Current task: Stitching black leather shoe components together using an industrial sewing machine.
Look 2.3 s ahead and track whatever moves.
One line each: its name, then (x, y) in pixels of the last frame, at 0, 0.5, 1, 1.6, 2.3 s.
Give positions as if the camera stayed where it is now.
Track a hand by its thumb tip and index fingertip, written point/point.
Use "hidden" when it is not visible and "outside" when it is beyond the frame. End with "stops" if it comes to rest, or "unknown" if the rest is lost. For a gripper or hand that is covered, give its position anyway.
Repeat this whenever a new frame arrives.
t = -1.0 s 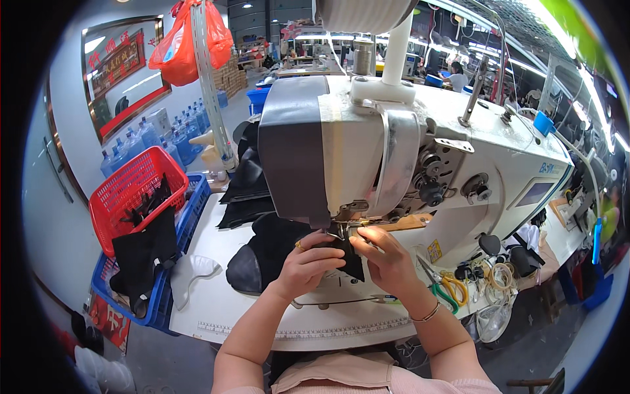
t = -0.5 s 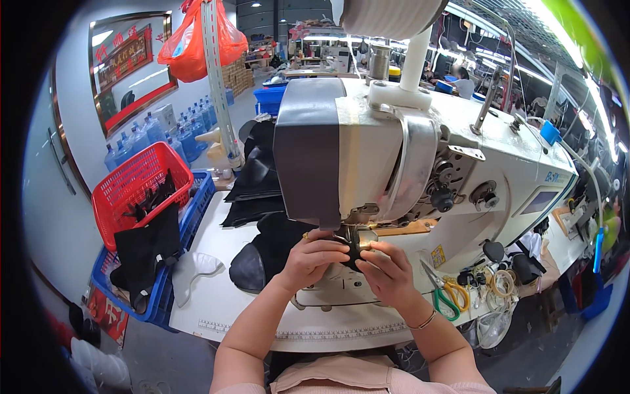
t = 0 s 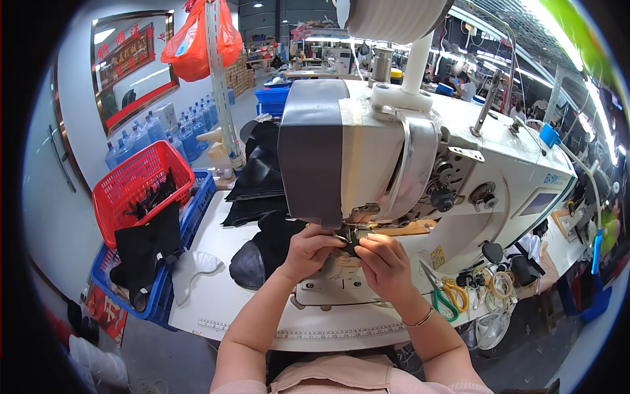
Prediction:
black leather shoe upper: (276, 246) (270, 247) (268, 317) (259, 313) (294, 299)
left hand: (330, 245)/(340, 241) (299, 239)/(306, 218) (215, 316)/(225, 314) (182, 274)/(187, 256) (322, 250)/(323, 233)
right hand: (363, 257)/(360, 250) (365, 273)/(366, 265) (319, 285)/(314, 285) (295, 275)/(291, 272) (332, 271)/(321, 263)

